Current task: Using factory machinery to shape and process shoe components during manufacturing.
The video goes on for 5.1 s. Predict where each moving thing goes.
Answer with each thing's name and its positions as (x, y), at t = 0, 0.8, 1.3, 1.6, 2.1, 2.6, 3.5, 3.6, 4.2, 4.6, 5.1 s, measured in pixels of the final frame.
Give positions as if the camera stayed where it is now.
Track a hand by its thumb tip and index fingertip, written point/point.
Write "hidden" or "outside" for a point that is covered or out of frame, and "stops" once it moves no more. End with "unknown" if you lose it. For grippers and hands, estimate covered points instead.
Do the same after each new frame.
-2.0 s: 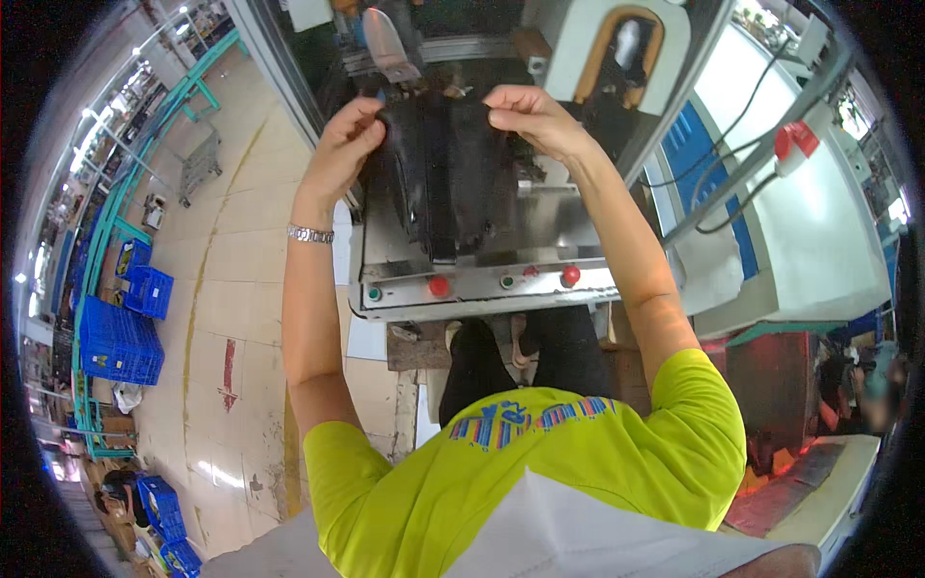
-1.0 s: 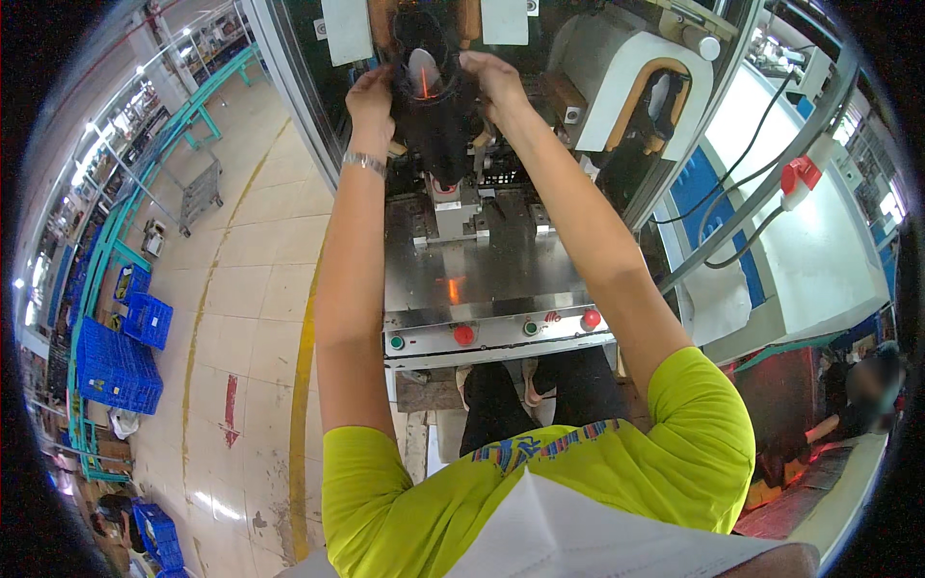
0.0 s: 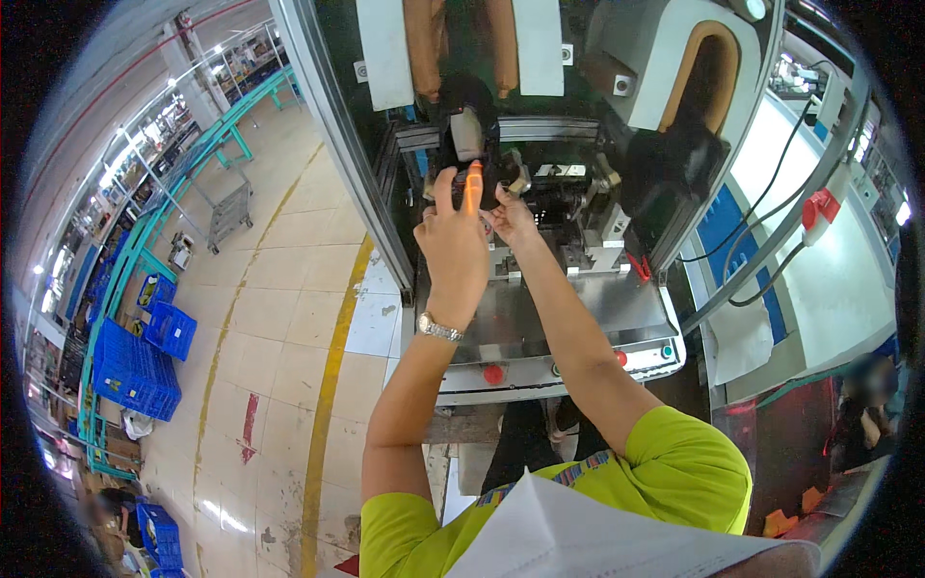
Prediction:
black leather boot upper: (465, 130) (466, 131) (482, 146) stops
black leather boot upper: (672, 171) (672, 171) (672, 171) (672, 171) (748, 230) (750, 415) (829, 394) (830, 403) (813, 420) stops
black leather boot upper: hidden hidden hidden hidden hidden hidden (814, 450) (814, 450) (814, 450) (814, 450) (817, 421)
left hand: (466, 226)/(469, 177) (470, 217)/(478, 179) (474, 247)/(473, 215) (411, 366)/(385, 354) (495, 326)/(472, 296) (751, 396)/(750, 389) (807, 368)/(828, 346) (809, 375)/(830, 353) (809, 366)/(828, 345) (809, 368)/(825, 346) (810, 372)/(827, 352)
right hand: (496, 184)/(488, 184) (495, 195)/(487, 192) (521, 247)/(523, 240) (750, 254)/(764, 242) (787, 243)/(790, 234) (789, 432)/(813, 417) (831, 411)/(835, 412) (827, 420)/(831, 424) (777, 472)/(780, 479) (783, 463)/(783, 473) (773, 456)/(773, 463)

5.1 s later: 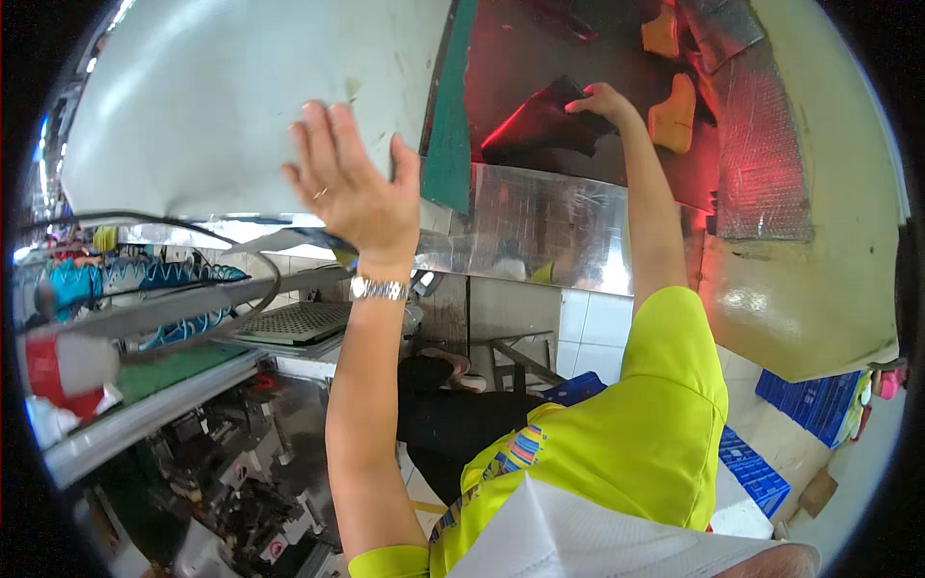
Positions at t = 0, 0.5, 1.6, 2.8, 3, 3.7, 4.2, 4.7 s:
black leather boot upper: (546, 124) hidden outside (196, 533) (199, 522) (210, 562) (187, 533) (202, 549)
left hand: (400, 135)/(345, 101) (527, 317)/(487, 297) outside/(326, 562) (194, 572)/(182, 570) (191, 547)/(190, 549) (266, 557)/(235, 564) (270, 540)/(240, 555) (275, 531)/(245, 547)
right hand: (575, 109)/(585, 102) (566, 317)/(571, 256) (324, 553)/(310, 543) (160, 541)/(158, 539) (155, 522)/(153, 517) (223, 473)/(225, 484) (207, 449)/(215, 452) (216, 467)/(221, 468)

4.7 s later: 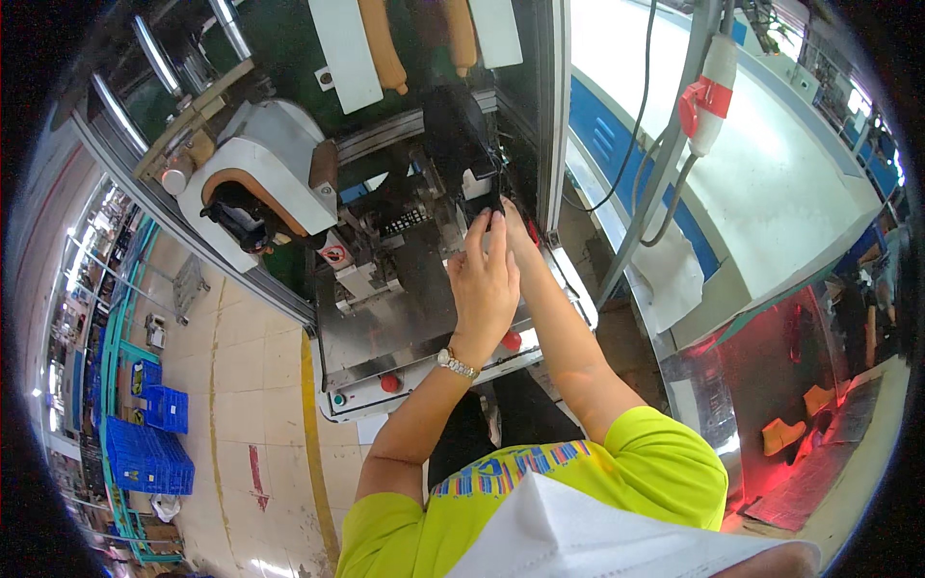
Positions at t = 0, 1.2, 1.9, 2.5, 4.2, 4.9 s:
black leather boot upper: (243, 220) (243, 220) (259, 198) (478, 361) (744, 335) (769, 328)
black leather boot upper: (462, 152) (452, 134) stops
left hand: (510, 257)/(500, 216) (384, 323)/(381, 312) (208, 207)/(206, 196) (388, 352)/(392, 371) (733, 297)/(758, 268) (739, 302)/(767, 277)
right hand: (486, 189)/(483, 194) (602, 298)/(594, 306) (621, 297)/(615, 297) (555, 301)/(526, 289) (756, 327)/(753, 348) (684, 476)/(693, 479)

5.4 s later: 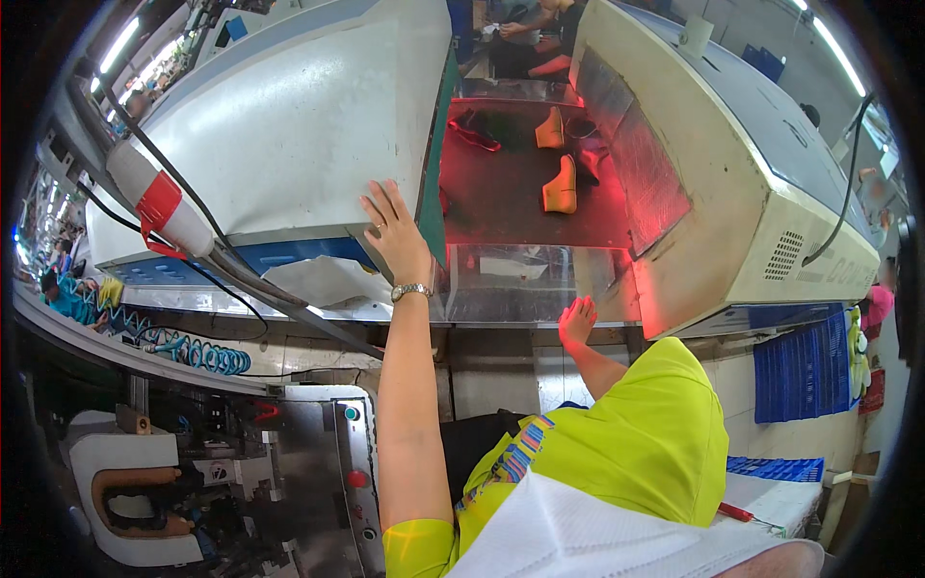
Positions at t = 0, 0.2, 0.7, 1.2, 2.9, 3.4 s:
left hand: (400, 226)/(389, 182) (400, 226)/(389, 183) (401, 229)/(389, 184) (404, 231)/(387, 184) (434, 306)/(429, 272) unknown

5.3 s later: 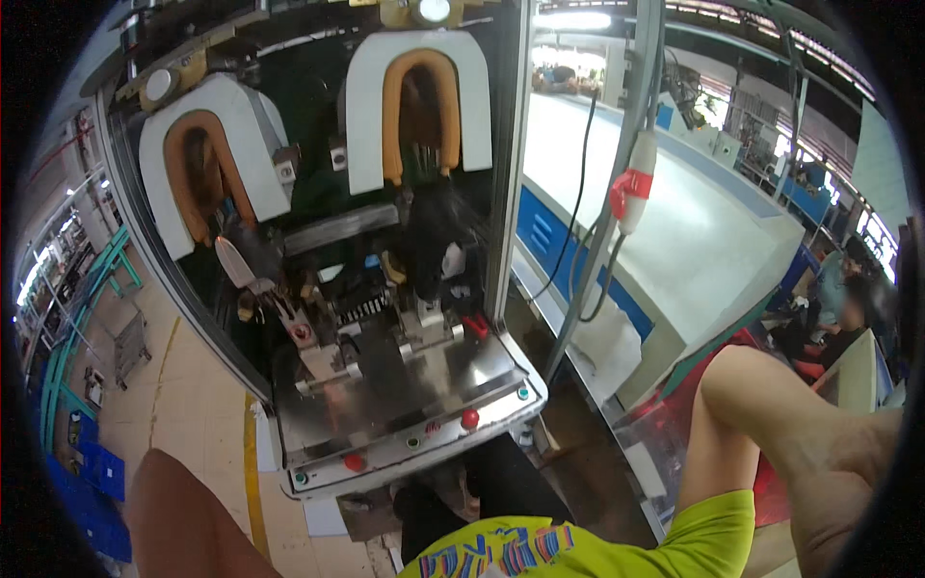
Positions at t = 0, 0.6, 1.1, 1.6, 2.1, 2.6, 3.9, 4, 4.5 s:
black leather boot upper: (437, 238) (437, 238) (513, 281) (638, 467) (745, 399) (749, 374) hidden hidden hidden
black leather boot upper: hidden hidden hidden hidden hidden (754, 445) (600, 375) (544, 363) (434, 457)
right hand: (836, 404)/(853, 393) (545, 261)/(539, 215) (618, 228)/(619, 216) (666, 488)/(695, 452) (773, 401)/(773, 393) (735, 424)/(739, 424) (628, 495)/(633, 489) (624, 429)/(624, 427) (425, 422)/(403, 424)

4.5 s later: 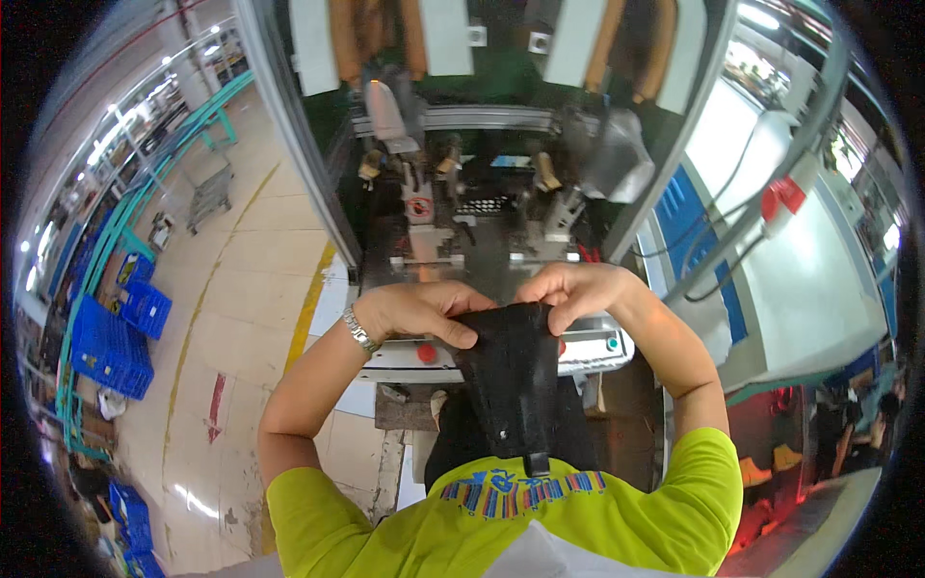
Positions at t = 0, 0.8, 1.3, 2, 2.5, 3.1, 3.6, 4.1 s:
black leather boot upper: (513, 376) (405, 137) (418, 118) (414, 130) (414, 124) (415, 129) (403, 123) (360, 132)
left hand: (483, 337)/(507, 329) (368, 115)/(372, 107) (370, 94)/(368, 87) (369, 146)/(379, 123) (381, 194)/(399, 156) (388, 197)/(394, 165) (380, 197)/(386, 157) (342, 359)/(330, 347)
right hand: (556, 339)/(526, 334) (439, 103)/(434, 100) (442, 83)/(446, 75) (440, 183)/(432, 182) (439, 175)/(434, 182) (446, 184)/(439, 180) (438, 198)/(435, 197) (607, 401)/(611, 395)

